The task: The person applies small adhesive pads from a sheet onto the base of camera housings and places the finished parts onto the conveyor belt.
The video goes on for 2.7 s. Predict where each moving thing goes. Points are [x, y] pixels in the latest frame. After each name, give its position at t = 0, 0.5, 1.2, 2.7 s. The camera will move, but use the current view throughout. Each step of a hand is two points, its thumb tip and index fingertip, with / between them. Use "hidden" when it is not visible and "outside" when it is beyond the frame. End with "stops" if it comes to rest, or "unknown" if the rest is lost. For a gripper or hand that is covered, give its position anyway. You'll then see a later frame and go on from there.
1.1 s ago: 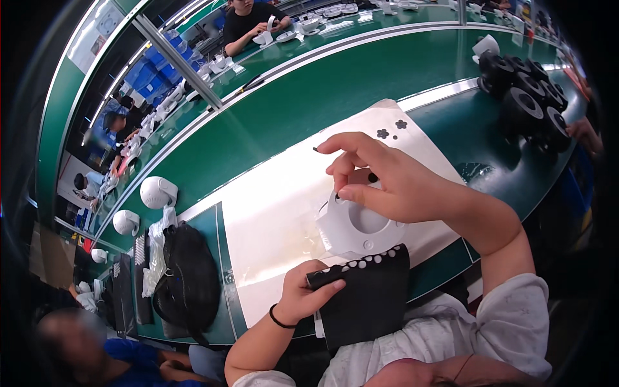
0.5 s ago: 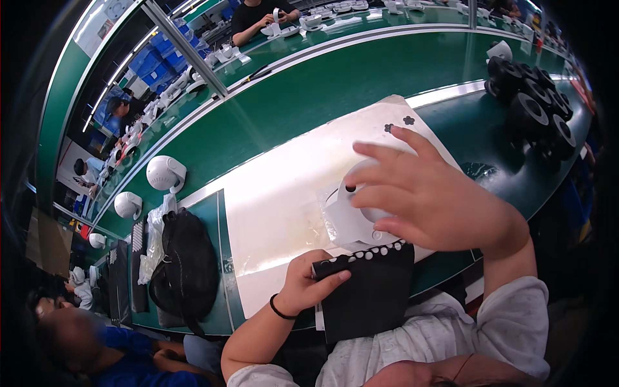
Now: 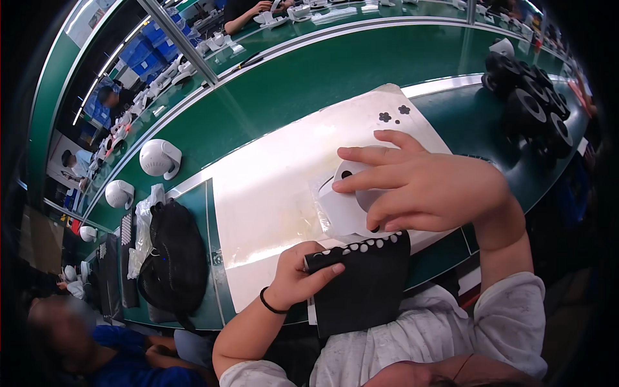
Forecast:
black adhesive pad sheet: [361, 283] [357, 289] [356, 301] [350, 292]
left hand: [339, 269]/[326, 265] [337, 269]/[327, 267] [333, 276]/[327, 271] [323, 271]/[319, 260]
right hand: [390, 224]/[382, 223] [410, 250]/[383, 232] [349, 270]/[321, 264] [408, 253]/[383, 231]

